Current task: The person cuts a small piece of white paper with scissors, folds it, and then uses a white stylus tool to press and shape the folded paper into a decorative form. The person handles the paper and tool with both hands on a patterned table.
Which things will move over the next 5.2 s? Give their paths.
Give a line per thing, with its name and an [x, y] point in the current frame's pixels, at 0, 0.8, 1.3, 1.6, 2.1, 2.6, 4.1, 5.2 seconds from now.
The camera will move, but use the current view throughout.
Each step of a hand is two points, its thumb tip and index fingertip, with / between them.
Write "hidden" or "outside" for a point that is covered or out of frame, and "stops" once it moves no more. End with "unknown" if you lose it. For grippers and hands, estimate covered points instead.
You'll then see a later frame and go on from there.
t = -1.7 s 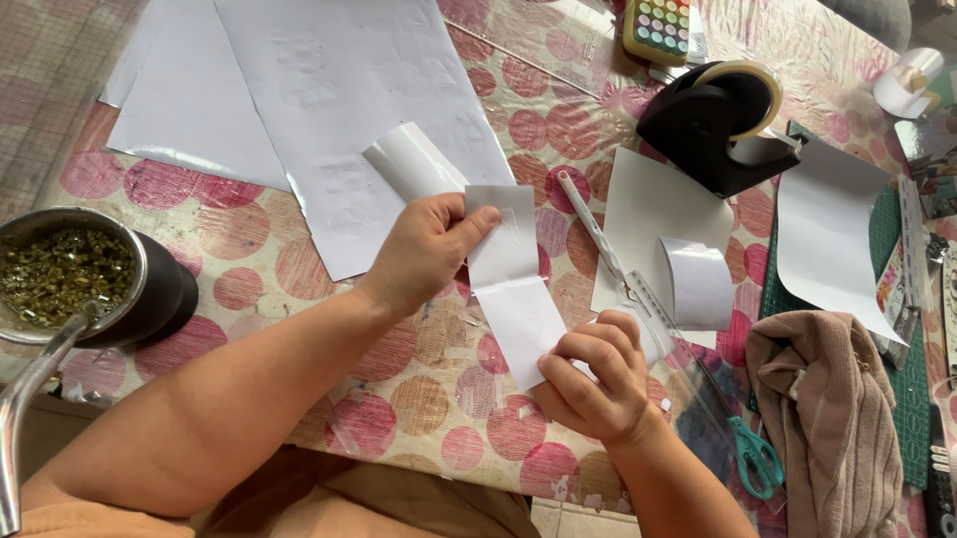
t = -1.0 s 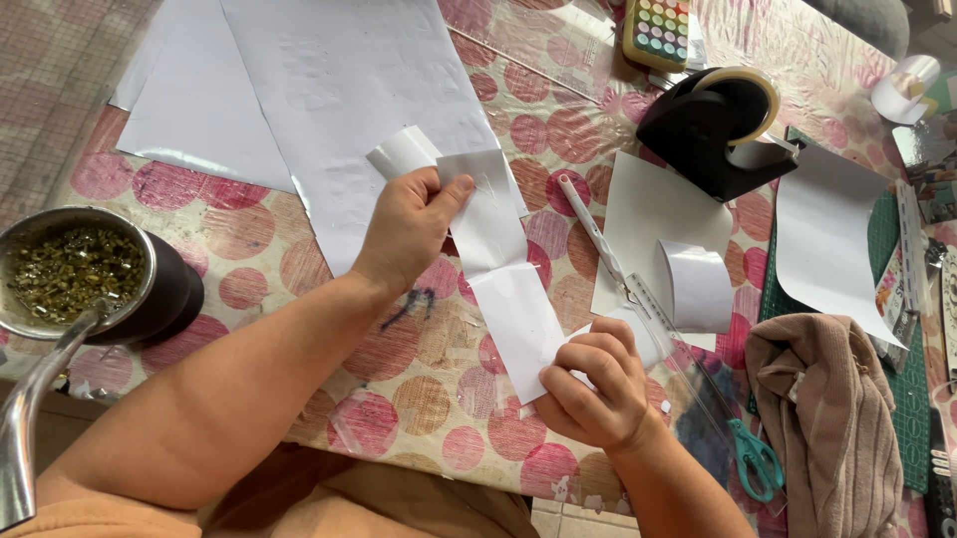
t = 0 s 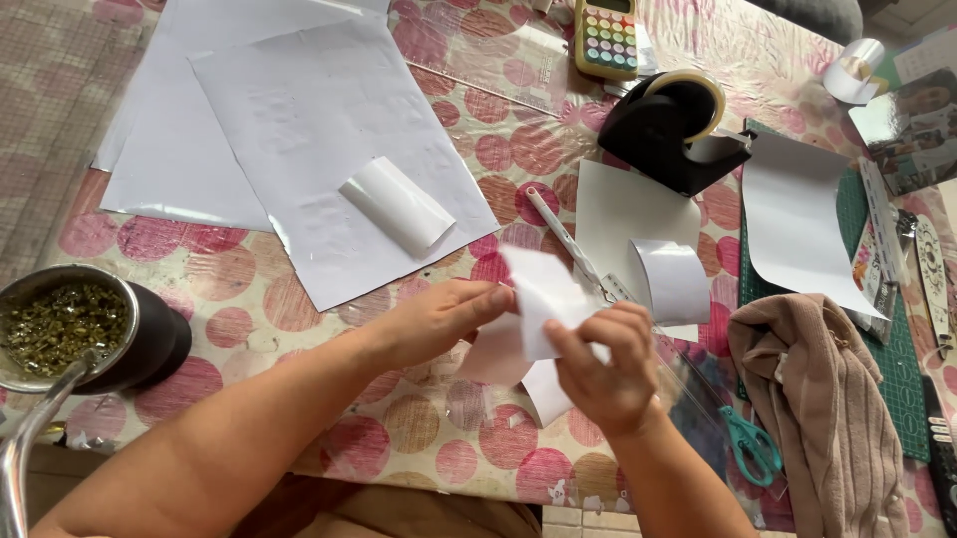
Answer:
small white vinyl paper rectangle: [495, 351] [511, 278] [514, 290] [528, 317] [565, 287] [543, 299] [501, 367] [495, 377]
curled white backing paper strip: [550, 299] [674, 248] [743, 214] stops
left hand: [514, 294]/[527, 316] [500, 293]/[510, 272] [498, 305]/[511, 279] [514, 334]/[529, 305] [518, 326]/[531, 317] [498, 305]/[519, 296] [523, 327]/[527, 336] [522, 346]/[511, 359]
right hand: [570, 323]/[552, 330] [707, 242]/[735, 224] [750, 247]/[779, 241] [602, 289]/[610, 228] [598, 276]/[616, 243] [580, 287]/[594, 254] [531, 331]/[535, 328] [525, 356]/[531, 347]

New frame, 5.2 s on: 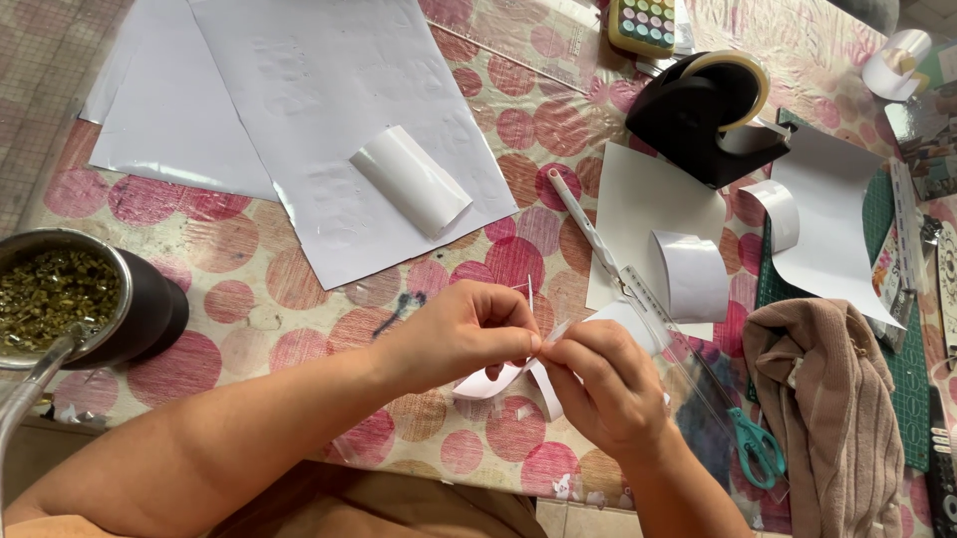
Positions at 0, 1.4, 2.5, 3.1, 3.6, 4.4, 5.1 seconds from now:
small white vinyl paper rectangle: [511, 374] [527, 368] [506, 388] [519, 379] [521, 371] [452, 448] [426, 426]
left hand: [541, 343]/[529, 356] [531, 352]/[525, 358] [530, 348]/[521, 356] [539, 336]/[532, 351] [531, 326]/[528, 342] [458, 369]/[454, 371] [398, 365]/[423, 353]
right hand: [545, 354]/[552, 345] [541, 349]/[552, 356] [544, 347]/[564, 386] [550, 343]/[557, 335] [546, 346]/[552, 345] [476, 430]/[473, 418] [418, 391]/[413, 380]

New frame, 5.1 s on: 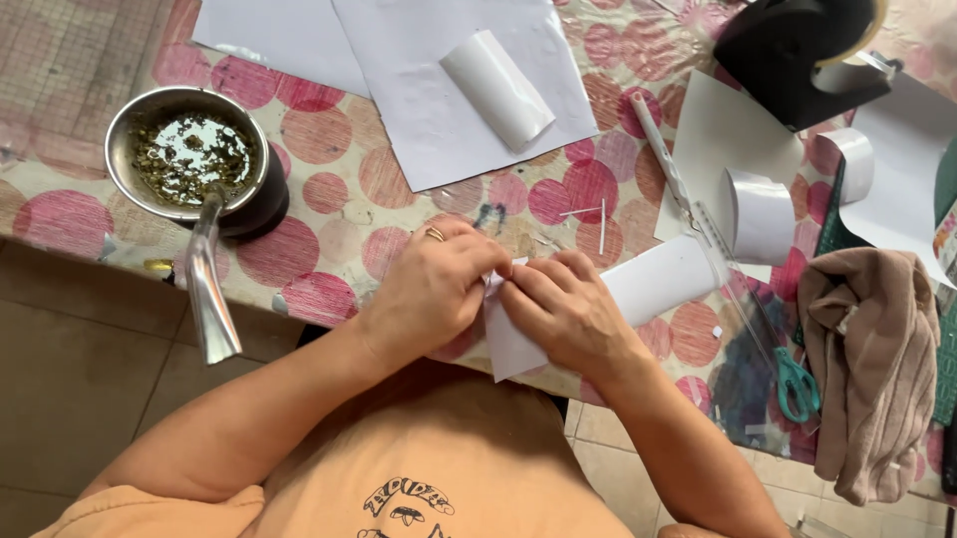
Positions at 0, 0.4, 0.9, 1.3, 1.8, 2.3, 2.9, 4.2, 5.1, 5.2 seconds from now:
small white vinyl paper rectangle: [511, 329] [500, 320] [488, 322] [485, 319] [486, 318] [488, 319] [483, 322] [483, 325] [491, 326] [492, 327]
left hand: [483, 273]/[509, 263] [474, 282]/[483, 279] [475, 273]/[484, 274] [468, 271]/[471, 269] [467, 268]/[472, 267] [466, 268]/[475, 266] [473, 283]/[479, 267] [470, 336]/[476, 264] [470, 336]/[483, 258] [470, 335]/[483, 258]
right hand: [512, 294]/[502, 286] [508, 294]/[498, 281] [501, 289]/[493, 277] [504, 294]/[498, 281] [507, 308]/[501, 289] [516, 319]/[505, 293] [503, 314]/[494, 292] [495, 299]/[482, 288] [488, 269]/[487, 263] [488, 265]/[489, 261]

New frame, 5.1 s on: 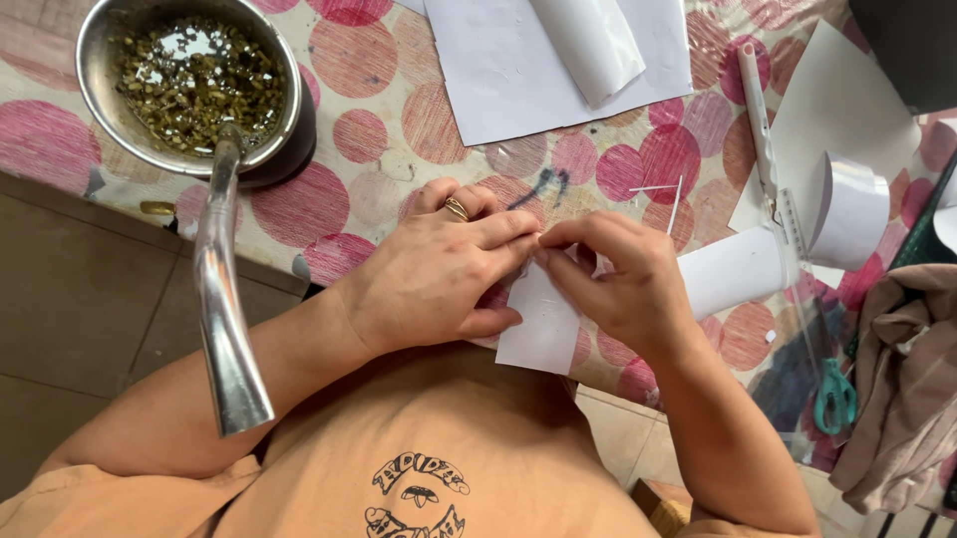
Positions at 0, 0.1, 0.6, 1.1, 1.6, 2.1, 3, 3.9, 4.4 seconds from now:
small white vinyl paper rectangle: [540, 317] [540, 318] [540, 316] [544, 312] [551, 304] [556, 306] [559, 299] stops
white stylus tool with metal hook: [760, 120] [760, 120] [760, 120] [760, 120] [760, 120] [760, 120] [836, 212] [643, 373] [635, 370]
left hand: [512, 322]/[537, 235] [512, 321]/[538, 236] [511, 324]/[542, 239] [517, 320]/[543, 235] [525, 317]/[545, 233] [528, 314]/[548, 239] [533, 316]/[544, 239] [528, 315]/[538, 213] [535, 270]/[521, 265]
right hand: [545, 252]/[545, 246] [544, 246]/[548, 244] [564, 279]/[541, 272] [536, 256]/[553, 249] [533, 254]/[558, 246] [562, 282]/[573, 244] [787, 211]/[806, 203] [573, 325]/[591, 322] [563, 323]/[585, 319]

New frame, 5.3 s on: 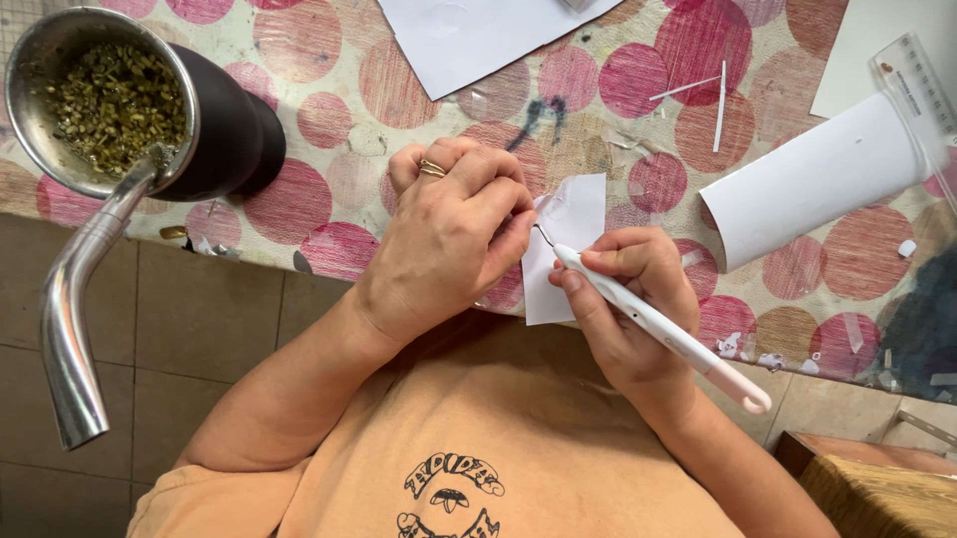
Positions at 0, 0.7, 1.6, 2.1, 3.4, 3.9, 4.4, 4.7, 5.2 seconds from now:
white stylus tool with metal hook: [658, 324] [677, 325] [642, 338] [690, 339] [581, 270] [592, 278] [604, 280] [612, 282] [627, 258]
left hand: [531, 211]/[519, 212] [531, 224]/[529, 216] [531, 214]/[527, 211] [546, 243]/[530, 210] [537, 251]/[522, 207] [541, 255]/[524, 210] [542, 260]/[526, 215] [544, 260]/[523, 218] [542, 285]/[533, 210]
right hand: [572, 276]/[595, 268] [588, 272]/[610, 262] [562, 275]/[588, 273] [624, 271]/[637, 236] [576, 236]/[553, 230] [560, 281]/[565, 239] [578, 269]/[575, 241] [608, 244]/[580, 243] [598, 240]/[575, 215]

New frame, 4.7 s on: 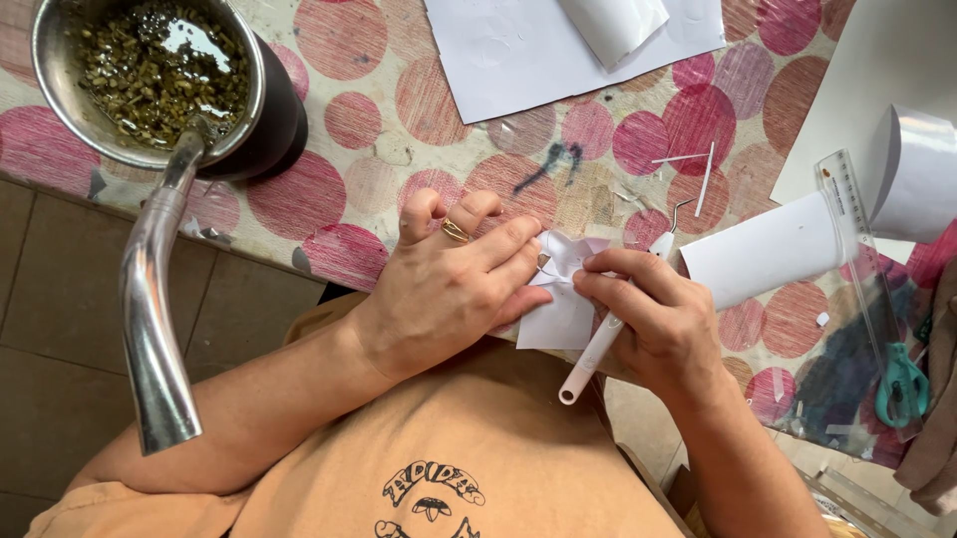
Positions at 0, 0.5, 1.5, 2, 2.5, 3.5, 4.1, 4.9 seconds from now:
white stylus tool with metal hook: [613, 320] [638, 301] [619, 266] [630, 286] [633, 311] [626, 352] [630, 353] [625, 361]
left hand: [549, 291]/[535, 248] [540, 313]/[546, 243] [542, 318]/[567, 217] stops
right hand: [606, 284]/[581, 279] [604, 280]/[588, 254] [620, 232]/[591, 228] [634, 249]/[606, 244] [619, 277]/[617, 263] [614, 316]/[612, 299] [614, 319]/[599, 311] [615, 326]/[599, 311]

